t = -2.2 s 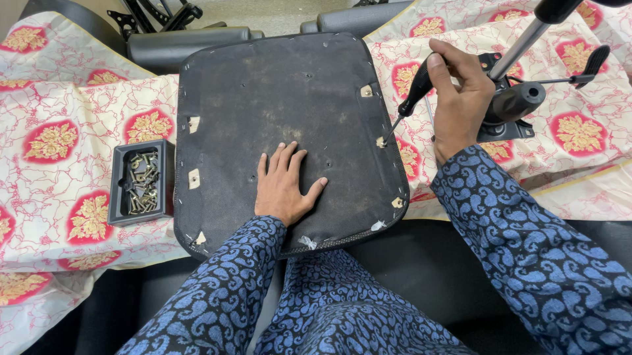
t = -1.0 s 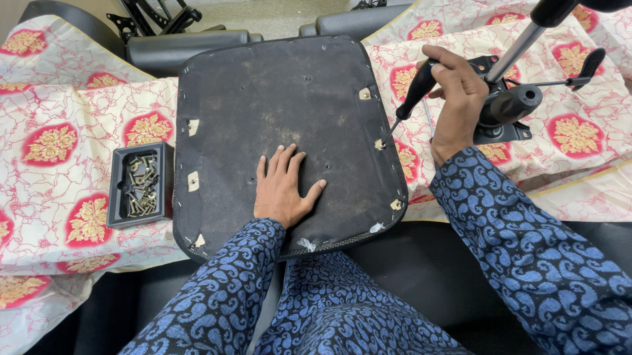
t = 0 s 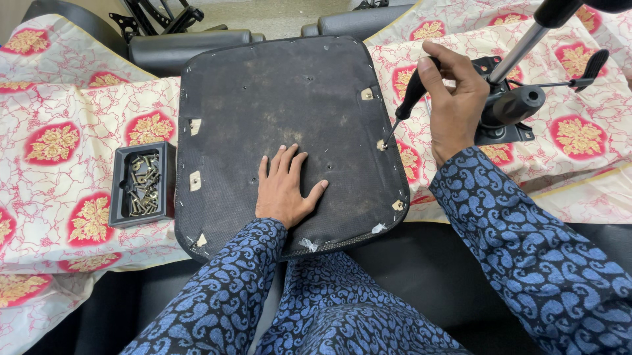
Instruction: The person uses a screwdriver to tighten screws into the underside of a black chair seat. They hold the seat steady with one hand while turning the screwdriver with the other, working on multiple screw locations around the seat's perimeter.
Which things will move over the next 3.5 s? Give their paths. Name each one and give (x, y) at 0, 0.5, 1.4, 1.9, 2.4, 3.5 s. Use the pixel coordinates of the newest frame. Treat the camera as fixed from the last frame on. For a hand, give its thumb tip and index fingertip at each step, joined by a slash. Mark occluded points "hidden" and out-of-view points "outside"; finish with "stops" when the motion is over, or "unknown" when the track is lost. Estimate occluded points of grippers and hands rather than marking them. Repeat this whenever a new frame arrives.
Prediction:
right hand: (422, 64)/(425, 47) (423, 61)/(427, 60) (436, 58)/(429, 51) (439, 64)/(433, 54) (444, 63)/(431, 53) (444, 66)/(435, 53)

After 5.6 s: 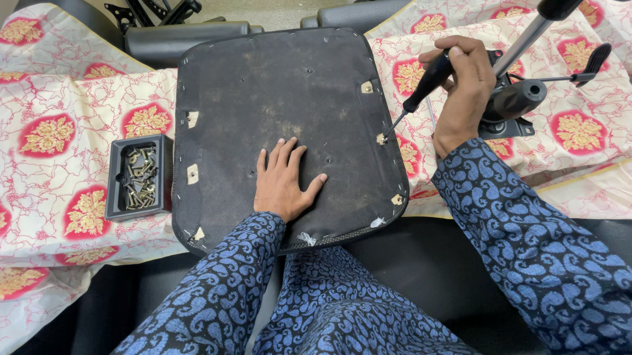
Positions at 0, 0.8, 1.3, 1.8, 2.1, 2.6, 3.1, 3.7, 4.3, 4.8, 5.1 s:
right hand: (457, 49)/(441, 43) (427, 48)/(431, 39) (418, 52)/(420, 40) (417, 53)/(423, 34) (419, 49)/(422, 40) (414, 51)/(420, 37) (420, 48)/(427, 42) (425, 50)/(430, 45) (428, 49)/(431, 42) (435, 50)/(438, 36) (436, 52)/(436, 43)

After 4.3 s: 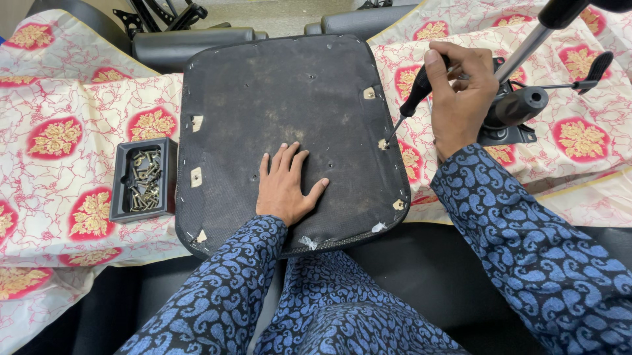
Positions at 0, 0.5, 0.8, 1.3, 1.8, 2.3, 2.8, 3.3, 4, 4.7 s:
right hand: (429, 55)/(432, 49) (436, 56)/(439, 42) (437, 58)/(437, 49) (437, 55)/(440, 51) (432, 53)/(435, 53) (427, 54)/(431, 47) (435, 57)/(436, 42) (435, 55)/(439, 39) (444, 54)/(438, 47) (434, 55)/(436, 46)

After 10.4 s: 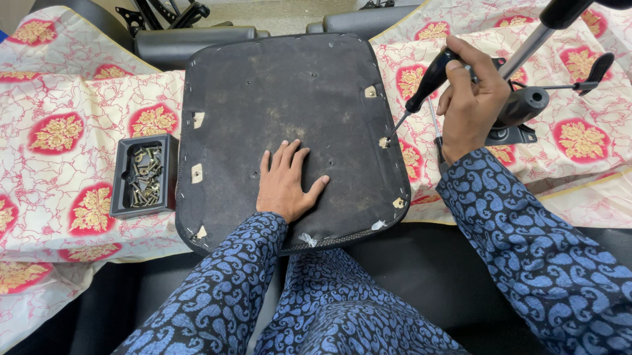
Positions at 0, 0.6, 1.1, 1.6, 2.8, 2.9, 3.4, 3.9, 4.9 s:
black-handled screwdriver: (422, 95) (420, 94) (420, 94) (420, 94) (420, 96) (419, 96) (430, 98) (436, 113) (392, 107)
right hand: (452, 68)/(450, 47) (448, 61)/(444, 45) (444, 59)/(445, 40) (444, 57)/(445, 39) (441, 59)/(442, 46) (431, 55)/(440, 45) (460, 58)/(465, 51) (456, 114)/(452, 109) (382, 140)/(381, 138)

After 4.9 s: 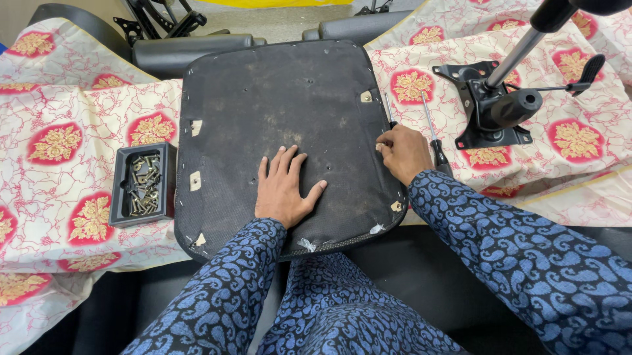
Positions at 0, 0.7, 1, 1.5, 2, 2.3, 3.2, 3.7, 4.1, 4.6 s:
right hand: (380, 146)/(379, 143) (378, 147)/(376, 140) (382, 144)/(373, 140) (379, 147)/(373, 141) (379, 144)/(373, 136) (382, 150)/(379, 128) (390, 149)/(395, 144) (387, 150)/(395, 145) (386, 148)/(393, 136) (386, 147)/(392, 135)

